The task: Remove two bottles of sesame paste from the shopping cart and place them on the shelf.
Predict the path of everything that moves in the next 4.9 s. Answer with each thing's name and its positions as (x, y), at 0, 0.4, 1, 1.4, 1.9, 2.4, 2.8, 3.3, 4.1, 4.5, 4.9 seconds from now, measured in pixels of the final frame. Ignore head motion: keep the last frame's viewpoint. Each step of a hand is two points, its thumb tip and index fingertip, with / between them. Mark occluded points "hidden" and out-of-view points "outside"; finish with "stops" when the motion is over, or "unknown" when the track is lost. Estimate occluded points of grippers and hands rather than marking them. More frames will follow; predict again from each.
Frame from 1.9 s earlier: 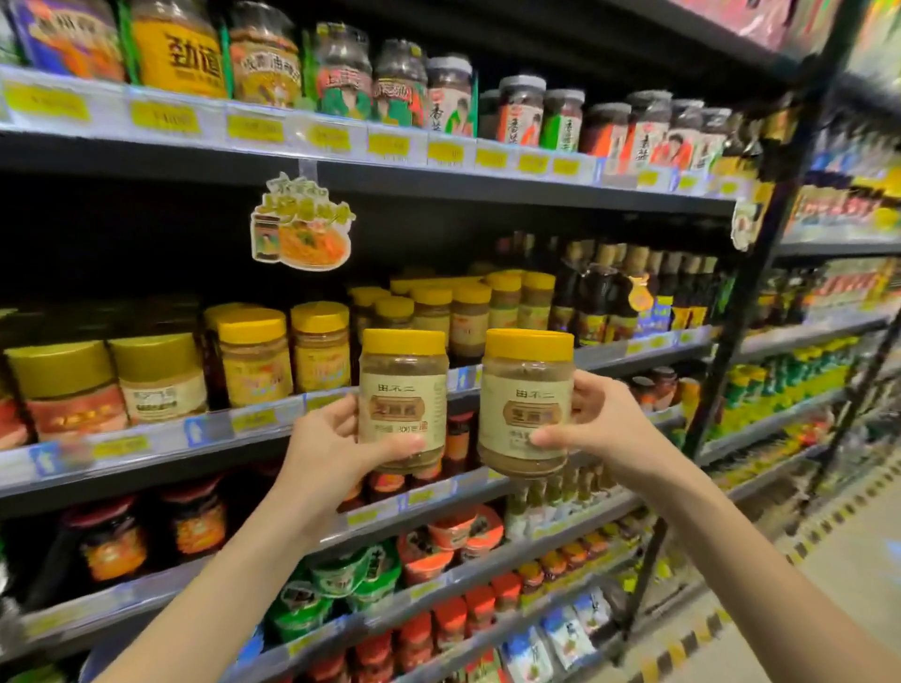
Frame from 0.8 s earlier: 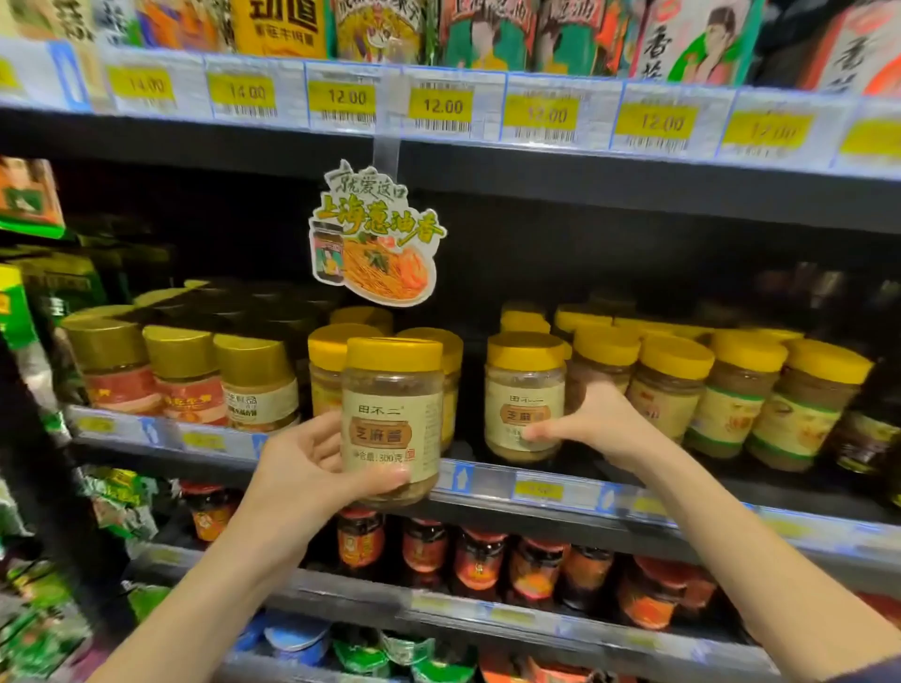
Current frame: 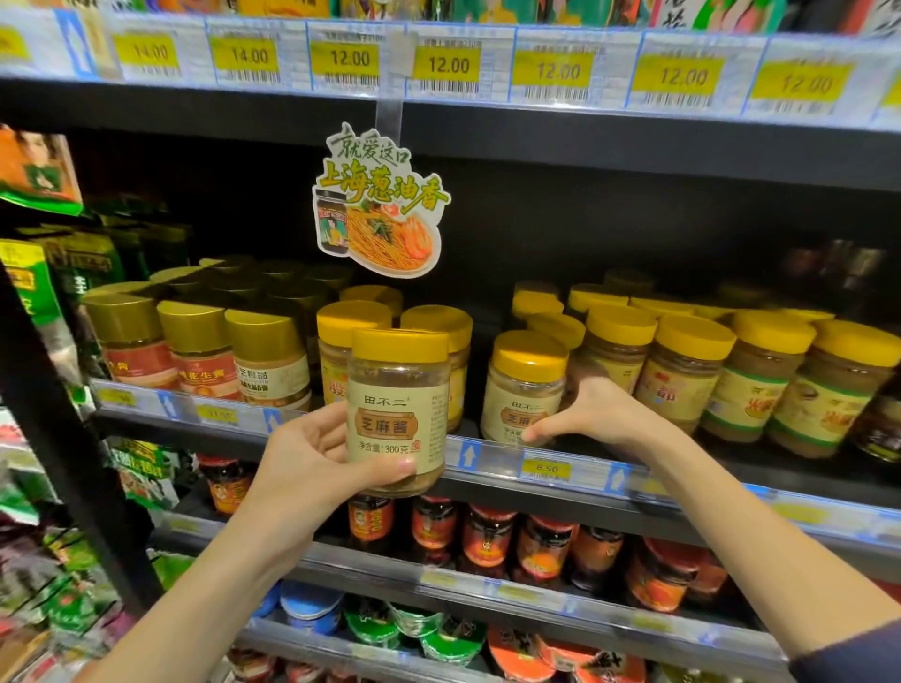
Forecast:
sesame paste jar with yellow lid and cream label: (397, 411) (424, 417) (623, 394) (654, 372) (635, 377) (610, 404) (599, 402) (600, 400) (629, 435) hidden hidden
left hand: (415, 478)/(405, 406) (441, 487)/(427, 410) (640, 468)/(608, 386) (679, 464)/(628, 339) (480, 511)/(458, 432) (477, 523)/(464, 424) (468, 521)/(462, 419) (473, 512)/(463, 417) outside/(69, 673) outside unknown
right hand: (518, 437)/(522, 384) (521, 418)/(521, 390) (631, 362)/(603, 310) (663, 347)/(641, 285) (633, 362)/(638, 303) (609, 405)/(614, 342) (604, 405)/(608, 342) (601, 397)/(610, 334) (416, 605)/(395, 489) outside outside

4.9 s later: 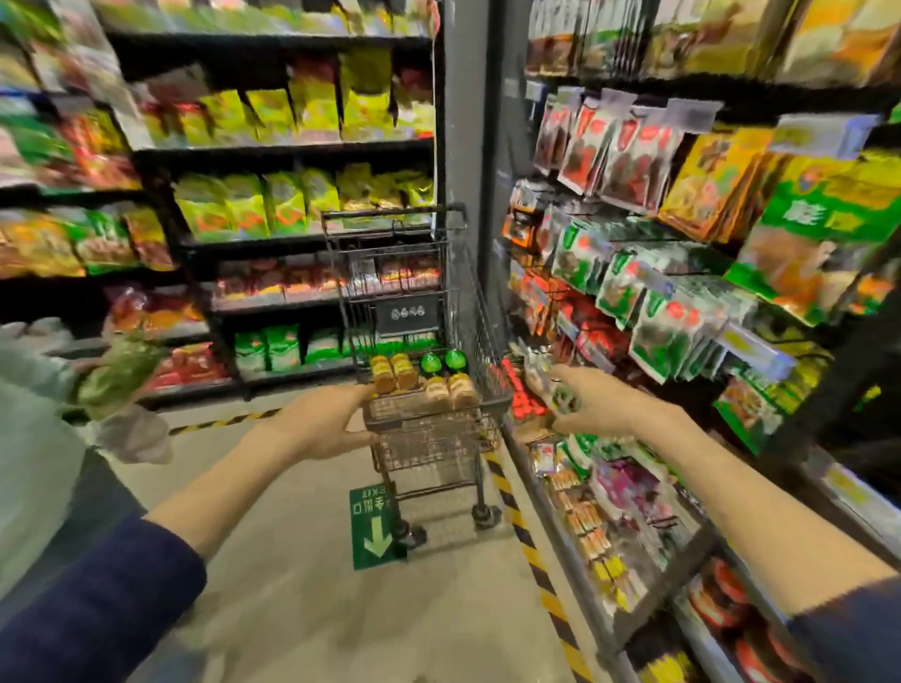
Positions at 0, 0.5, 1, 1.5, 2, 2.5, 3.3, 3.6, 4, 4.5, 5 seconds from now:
sesame paste jar with yellow lid and cream label: (462, 390) (462, 390) (462, 390) (462, 390) (461, 388) (463, 400) (465, 414) (462, 410) (447, 388) (456, 294) (506, 214)
sesame paste jar with yellow lid and cream label: (436, 393) (436, 393) (436, 393) (436, 393) (439, 389) (428, 372) (399, 339) (398, 338) (400, 316) (407, 265) (446, 194)
left hand: (385, 431)/(380, 382) (391, 371)/(381, 347) (418, 357)/(406, 351) (433, 387)/(420, 394) (449, 395)/(443, 397) (438, 380)/(433, 376) (406, 336)/(402, 349) (406, 331)/(398, 351) (409, 309)/(400, 332) (421, 270)/(408, 271) (453, 204)/(445, 192)
right hand: (546, 424)/(543, 368) (485, 348)/(480, 327) (461, 338)/(459, 328) (457, 359)/(457, 357) (452, 369)/(450, 362) (452, 382)/(455, 376) (451, 397)/(463, 394) (445, 393)/(456, 392) (440, 370)/(443, 370) (455, 291)/(457, 278) (492, 210)/(509, 196)

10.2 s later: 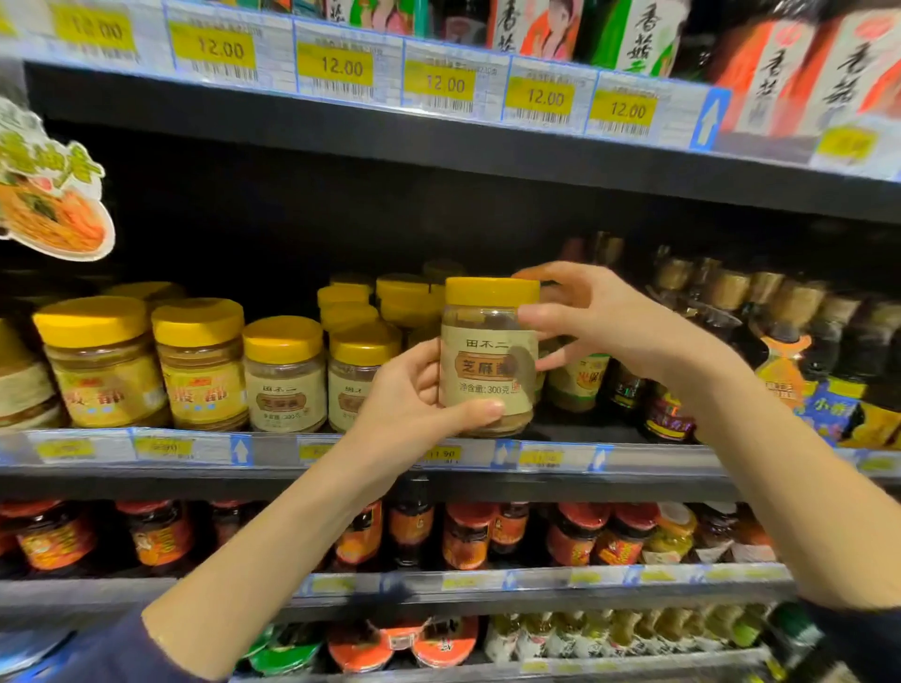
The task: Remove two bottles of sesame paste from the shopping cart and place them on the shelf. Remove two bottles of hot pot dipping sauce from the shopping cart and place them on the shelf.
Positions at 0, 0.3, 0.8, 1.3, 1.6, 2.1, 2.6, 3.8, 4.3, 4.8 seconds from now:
sesame paste jar with yellow lid and cream label: (489, 355) (528, 354) (538, 320) (536, 365) (517, 384) (509, 385) (509, 384) hidden hidden hidden
left hand: (498, 413)/(476, 343) (542, 413)/(505, 329) (544, 400)/(493, 288) (375, 474)/(355, 433) (370, 478)/(355, 433) (368, 480)/(355, 431) (369, 485)/(357, 428) outside unknown
right hand: (517, 313)/(498, 277) (532, 346)/(523, 291) (554, 330)/(545, 246) (543, 383)/(540, 308) (528, 400)/(519, 333) (515, 400)/(508, 331) (510, 401)/(507, 332) (215, 492)/(177, 404) outside unknown

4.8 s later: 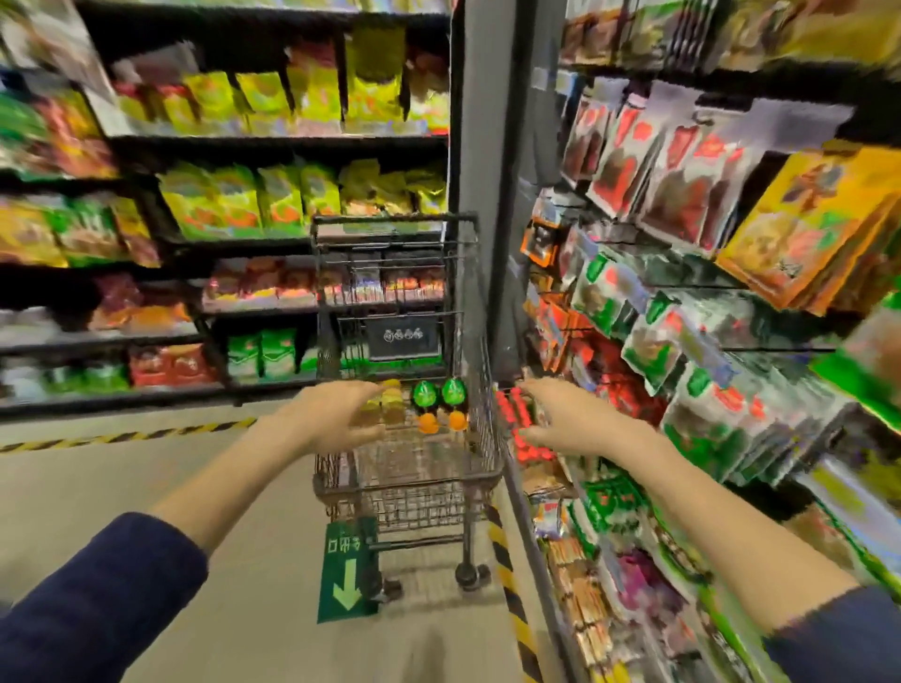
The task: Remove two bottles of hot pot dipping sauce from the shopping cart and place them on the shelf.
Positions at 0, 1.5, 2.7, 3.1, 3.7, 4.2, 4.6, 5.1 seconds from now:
hot pot sauce jar with yellow-green label: (370, 404) (367, 387) (364, 371) (355, 345) (349, 339) (353, 325) (364, 282) (398, 239)
hot pot sauce jar with yellow-green label: (393, 403) (393, 403) (391, 400) (396, 417) (392, 418) (389, 389) (411, 328) (482, 276)
left hand: (390, 428)/(389, 378) (374, 396)/(363, 394) (378, 368)/(362, 370) (366, 333)/(355, 343) (359, 329)/(347, 335) (366, 322)/(352, 326) (375, 299)/(366, 288) (414, 277)/(402, 247)
right hand: (514, 430)/(515, 375) (400, 377)/(410, 377) (388, 381)/(399, 388) (380, 407)/(391, 409) (376, 408)/(388, 411) (379, 378)/(382, 377) (400, 323)/(406, 316) (466, 289)/(477, 267)

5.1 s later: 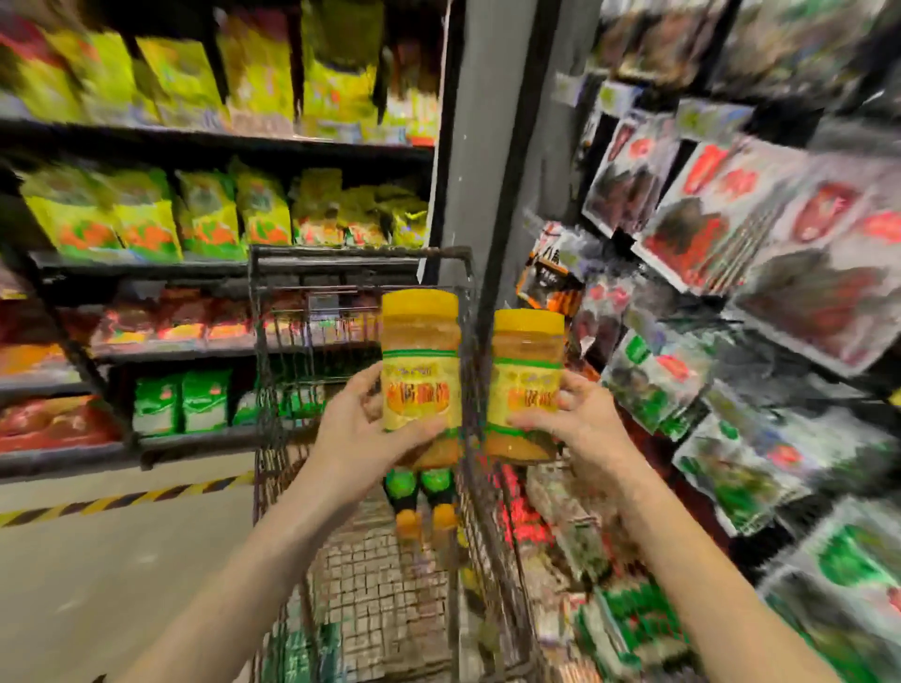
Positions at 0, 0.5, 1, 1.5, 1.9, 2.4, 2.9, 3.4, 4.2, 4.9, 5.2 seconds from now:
hot pot sauce jar with yellow-green label: (421, 377) (790, 392) hidden hidden hidden hidden hidden hidden hidden hidden hidden
hot pot sauce jar with yellow-green label: (524, 386) outside hidden hidden hidden hidden hidden hidden hidden hidden hidden
left hand: (442, 429)/(414, 365) (838, 550)/(763, 353) unknown
right hand: (515, 427)/(526, 385) outside unknown

